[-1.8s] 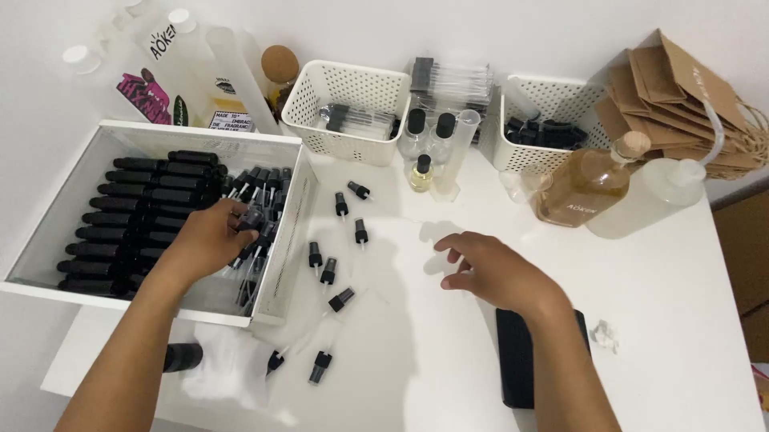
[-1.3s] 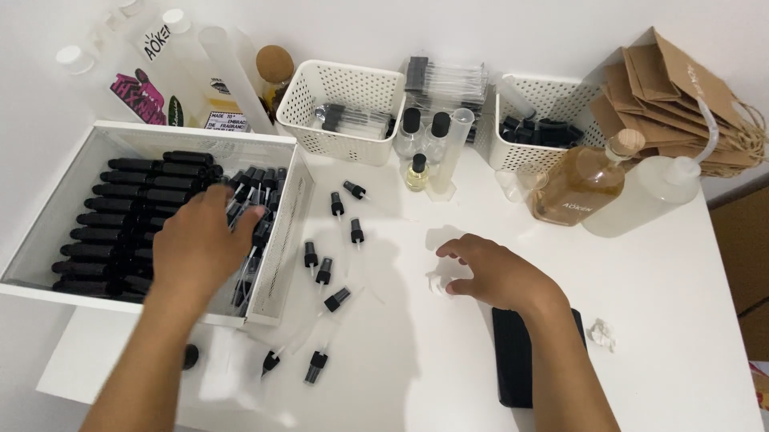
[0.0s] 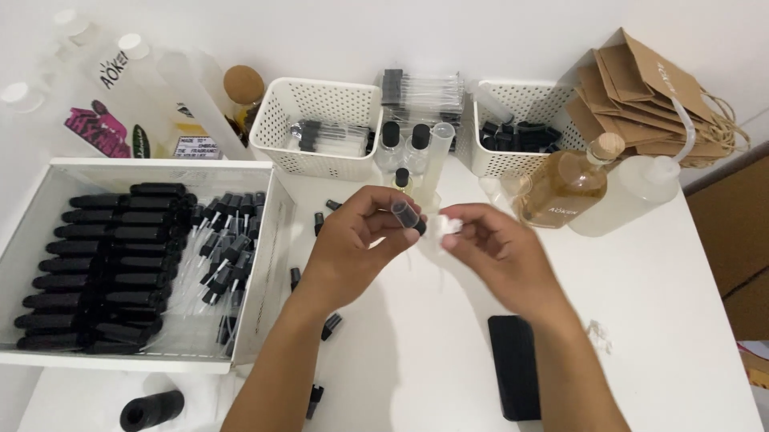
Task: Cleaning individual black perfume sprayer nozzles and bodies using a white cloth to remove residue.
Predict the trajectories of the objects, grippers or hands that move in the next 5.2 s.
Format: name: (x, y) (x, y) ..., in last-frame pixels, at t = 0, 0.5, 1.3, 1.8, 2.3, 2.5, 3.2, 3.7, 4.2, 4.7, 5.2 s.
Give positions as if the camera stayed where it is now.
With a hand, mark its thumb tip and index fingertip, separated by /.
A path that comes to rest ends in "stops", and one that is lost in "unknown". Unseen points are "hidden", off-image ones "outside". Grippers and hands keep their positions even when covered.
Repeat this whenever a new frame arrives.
crumpled white cloth: (448, 227) (443, 244) (444, 238) (452, 227) (523, 207) (497, 219) hidden hidden hidden (496, 232) (451, 231)
black sprayer nozzle with tube: (411, 220) (379, 195) (430, 214) (427, 225) (433, 228) (436, 223) (442, 255) (466, 287) (422, 217) (418, 214) (429, 223)
clear plastic sprayer cap: (402, 212) (365, 188) (434, 205) (436, 219) (442, 223) (442, 221) (490, 234) (534, 246) (438, 278) stops
left hand: (414, 235)/(409, 206) (382, 208)/(367, 179) (436, 237)/(421, 208) (427, 234)/(415, 228) (434, 237)/(417, 240) (433, 231)/(422, 233) (445, 263)/(439, 275) (453, 284)/(445, 311) (430, 234)/(432, 210) (412, 227)/(423, 220) (431, 239)/(431, 236)
right hand: (449, 243)/(448, 215) (429, 247)/(427, 262) (442, 237)/(430, 219) (454, 220)/(458, 220) (514, 194)/(516, 200) (495, 225)/(475, 208) (457, 233)/(460, 276) (536, 258)/(528, 264) (444, 286)/(434, 267) (505, 246)/(488, 223) (456, 220)/(452, 222)

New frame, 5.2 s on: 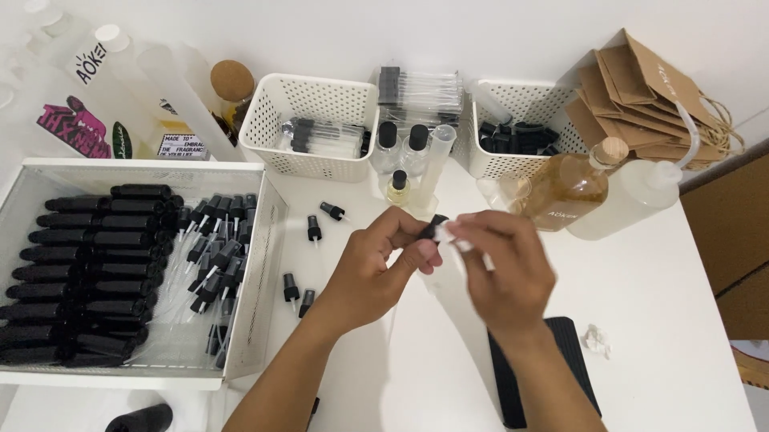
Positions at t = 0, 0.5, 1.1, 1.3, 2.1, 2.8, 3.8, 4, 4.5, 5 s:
crumpled white cloth: (454, 238) (493, 225) (507, 220) (482, 250) (470, 248) (462, 253) (431, 283) (452, 302) stops
black sprayer nozzle with tube: (433, 229) (439, 241) (433, 242) (430, 230) (441, 245) (443, 239) (391, 199) (405, 211) (424, 233) (416, 236)
clear plastic sprayer cap: (431, 286) (431, 286) (431, 286) (431, 286) (431, 286) (431, 286) (436, 232) (437, 219) (426, 224) (414, 233)
left hand: (433, 246)/(433, 241) (433, 257)/(437, 251) (432, 258)/(429, 246) (428, 244)/(419, 225) (442, 253)/(446, 254) (441, 246)/(436, 241) (379, 205)/(399, 194) (397, 214)/(412, 205) (407, 216)/(436, 214) (418, 239)/(421, 220)
right hand: (460, 225)/(456, 228) (497, 209)/(490, 215) (509, 209)/(508, 206) (473, 231)/(474, 232) (473, 245)/(461, 241) (467, 243)/(458, 247) (431, 291)/(425, 279) (437, 236)/(431, 214) (431, 248)/(433, 218) (424, 246)/(417, 212)

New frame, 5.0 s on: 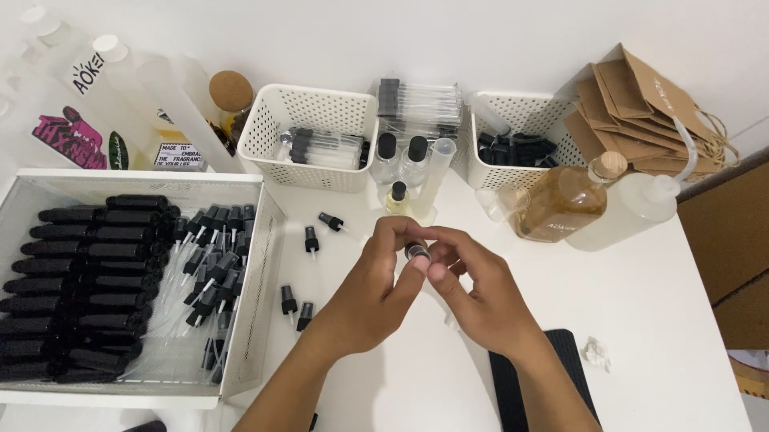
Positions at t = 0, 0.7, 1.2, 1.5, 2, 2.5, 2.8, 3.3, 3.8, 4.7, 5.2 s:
crumpled white cloth: (451, 319) (451, 319) (451, 319) (451, 319) (451, 319) (457, 314) (444, 308) (455, 329) (459, 327) (487, 298) (460, 297)
black sprayer nozzle with tube: (417, 252) (446, 261) (440, 282) (442, 285) (439, 286) (184, 242) (203, 278) (210, 288) (153, 336) stops
black sprayer nozzle with tube: (312, 421) (312, 421) (312, 421) (312, 421) (312, 421) (312, 421) (312, 421) (312, 421) (312, 415) (356, 345) (428, 287)
clear plastic sprayer cap: (417, 252) (439, 275) (437, 298) (440, 301) (445, 286) (186, 233) hidden hidden hidden hidden hidden
clear plastic sprayer cap: outside outside outside outside outside outside outside outside (313, 414) (341, 348) (418, 282)
left hand: (420, 257)/(423, 237) (433, 289)/(443, 239) (431, 313)/(429, 258) (436, 316)/(431, 262) (439, 290)/(444, 267) (198, 245)/(170, 233) (204, 289)/(189, 279) (214, 312)/(201, 291) (324, 419)/(305, 398) (379, 352)/(375, 326) (445, 308)/(441, 282)
right hand: (426, 263)/(418, 229) (440, 296)/(456, 238) (437, 310)/(452, 261) (443, 312)/(452, 264) (463, 299)/(460, 249) (466, 327)/(457, 313) (455, 318)/(445, 298) (463, 343)/(454, 319) (449, 336)/(462, 332) (494, 294)/(508, 312) (472, 297)/(453, 286)

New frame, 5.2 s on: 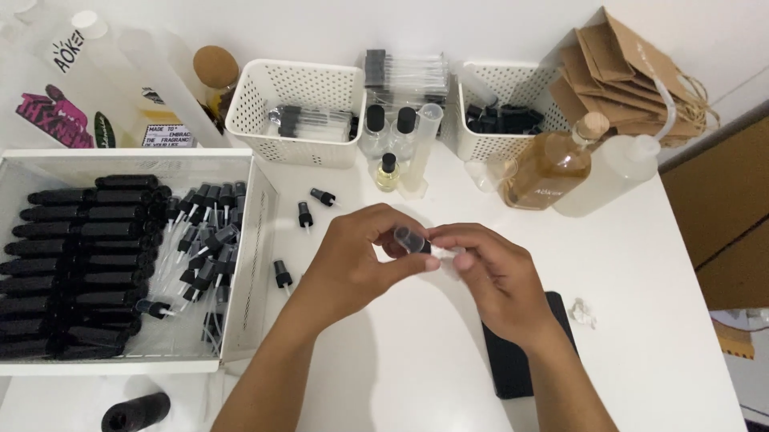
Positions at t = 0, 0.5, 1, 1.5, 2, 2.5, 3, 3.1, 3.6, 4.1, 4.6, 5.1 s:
crumpled white cloth: (446, 253) (437, 232) (475, 235) (416, 257) (443, 226) (476, 211) (441, 219) (438, 217) (448, 216) (487, 193) (474, 202) (455, 213)
black sprayer nozzle with tube: (413, 241) (373, 187) (313, 173) (327, 174) (421, 204) (441, 214) (418, 205) (426, 206) (424, 198) (428, 208) (434, 207) (437, 202)
clear plastic sprayer cap: (404, 235) (361, 181) (301, 167) (317, 168) (426, 197) (448, 206) (427, 197) (434, 199) (429, 189) (438, 202) (441, 198) (444, 194)
left hand: (431, 262)/(426, 238) (405, 200)/(390, 190) (351, 174)/(326, 178) (357, 171)/(323, 189) (430, 225)/(430, 201) (443, 236)/(442, 211) (425, 217)/(413, 196) (425, 216)/(420, 201) (432, 222)/(415, 189) (427, 221)/(423, 207) (423, 226)/(431, 211) (436, 227)/(426, 203)
right hand: (457, 251)/(439, 243) (432, 235)/(423, 237) (472, 236)/(463, 249) (421, 264)/(410, 264) (448, 229)/(443, 187) (487, 217)/(468, 171) (453, 204)/(421, 193) (450, 208)/(416, 202) (452, 208)/(437, 197) (492, 189)/(471, 160) (482, 197)/(451, 171) (445, 207)/(434, 193)

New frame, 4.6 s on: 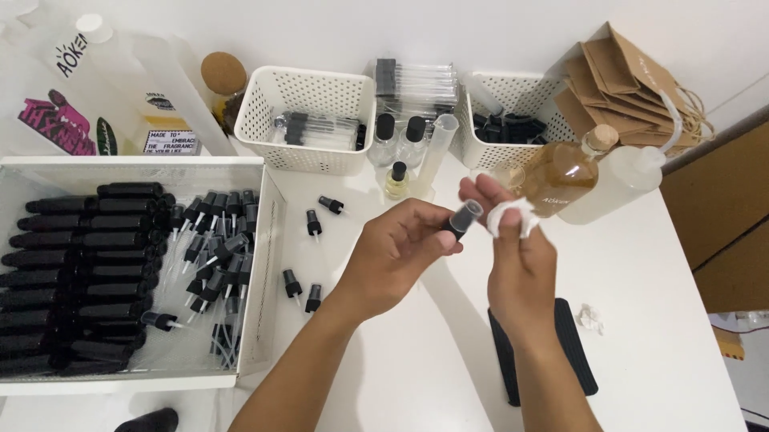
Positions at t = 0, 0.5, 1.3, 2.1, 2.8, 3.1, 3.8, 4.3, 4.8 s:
crumpled white cloth: (513, 217) (491, 227) (488, 229) (498, 221) (501, 233) (502, 226) (522, 221) (441, 308) (447, 309)
black sprayer nozzle with tube: (463, 220) (464, 215) (455, 221) (461, 220) (460, 229) (461, 219) (459, 227) (444, 217) (483, 262)
clear plastic sprayer cap: (471, 211) (471, 207) (457, 212) (465, 212) (461, 219) (467, 210) (460, 215) (451, 210) (504, 261)
left hand: (450, 238)/(456, 223) (462, 238)/(449, 214) (465, 238)/(465, 226) (458, 238)/(452, 223) (455, 242)/(468, 251) (457, 243)/(453, 222) (449, 227)/(462, 260) (446, 233)/(450, 222) (489, 280)/(491, 261)
right hand: (514, 211)/(477, 184) (473, 220)/(459, 205) (479, 227)/(462, 207) (480, 214)/(461, 213) (485, 223)/(450, 213) (485, 217)/(463, 204) (504, 203)/(468, 214) (447, 322)/(444, 300) (486, 263)/(497, 263)

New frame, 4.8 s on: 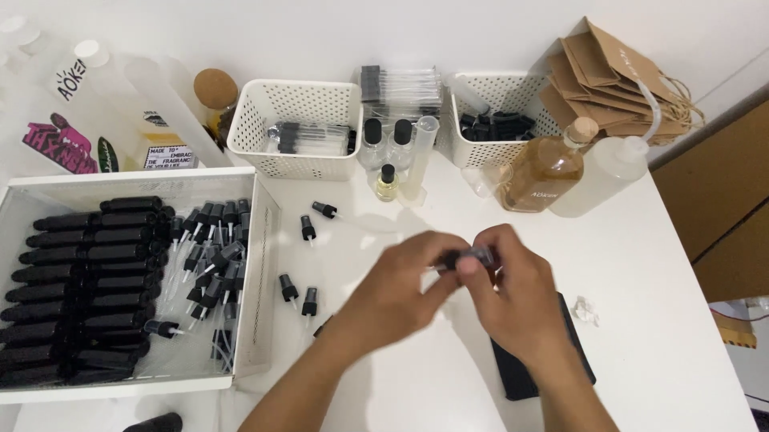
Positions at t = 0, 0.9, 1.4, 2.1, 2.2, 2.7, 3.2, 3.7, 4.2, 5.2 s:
crumpled white cloth: (434, 306) (441, 306) (441, 306) (441, 306) (441, 306) (441, 306) (482, 264) (450, 263) (450, 262) (462, 266)
black sprayer nozzle with tube: (463, 258) (423, 335) (400, 281) (394, 282) (393, 282) (388, 283) (388, 283) (388, 283) (388, 283) hidden
clear plastic sprayer cap: (483, 256) (546, 302) (463, 287) (470, 298) (469, 299) (412, 259) (428, 259) (429, 260) (434, 265) (448, 265)
left hand: (467, 275)/(469, 256) (417, 346)/(432, 350) (406, 291)/(400, 286) (434, 304)/(426, 266) (465, 320)/(458, 276) (418, 266)/(425, 250) (433, 268)/(427, 255) (433, 268)/(433, 252) (437, 273)/(432, 259) (442, 275)/(436, 270)
right hand: (467, 259)/(479, 259) (560, 280)/(552, 314) (469, 291)/(464, 283) (485, 304)/(486, 289) (485, 303)/(488, 293) (434, 315)/(429, 286) (479, 258)/(500, 260) (457, 270)/(451, 259) (440, 291)/(456, 255) (468, 274)/(470, 264)

